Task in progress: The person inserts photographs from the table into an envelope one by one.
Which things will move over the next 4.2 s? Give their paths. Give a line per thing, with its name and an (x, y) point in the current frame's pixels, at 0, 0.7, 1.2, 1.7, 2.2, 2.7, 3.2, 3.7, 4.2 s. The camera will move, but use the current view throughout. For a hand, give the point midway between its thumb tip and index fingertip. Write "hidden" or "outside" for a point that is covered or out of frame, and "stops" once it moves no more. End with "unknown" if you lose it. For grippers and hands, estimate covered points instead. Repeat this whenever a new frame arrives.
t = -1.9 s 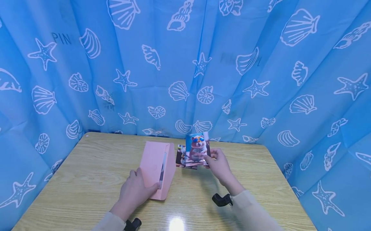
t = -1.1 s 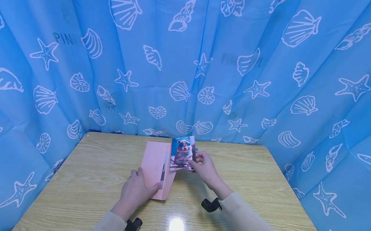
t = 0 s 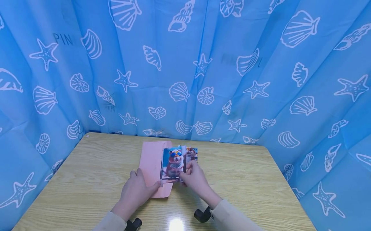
photo of hamster in sunglasses on blue background: (173, 164) (170, 167) (167, 167) (166, 168) (164, 169) (163, 169) (161, 169) hidden hidden
right hand: (187, 172) (179, 175) (180, 165) (176, 167) (173, 169) (168, 170) (172, 167) (192, 159) (195, 163)

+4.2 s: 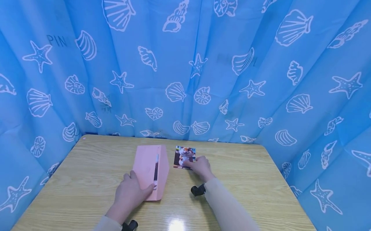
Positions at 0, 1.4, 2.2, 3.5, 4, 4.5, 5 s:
photo of white hamster: (185, 158) (187, 158) (187, 158) (186, 145) (184, 143) (180, 147) (175, 153)
right hand: (193, 163) (197, 162) (200, 162) (200, 152) (198, 150) (193, 153) (188, 158)

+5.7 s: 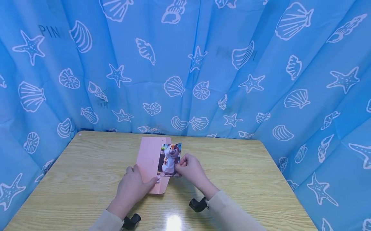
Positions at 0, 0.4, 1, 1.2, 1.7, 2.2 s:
photo of white hamster: (169, 160) (167, 164) (168, 163) (168, 163) (164, 164) (156, 169)
right hand: (182, 166) (179, 169) (179, 164) (177, 165) (170, 168) (174, 165)

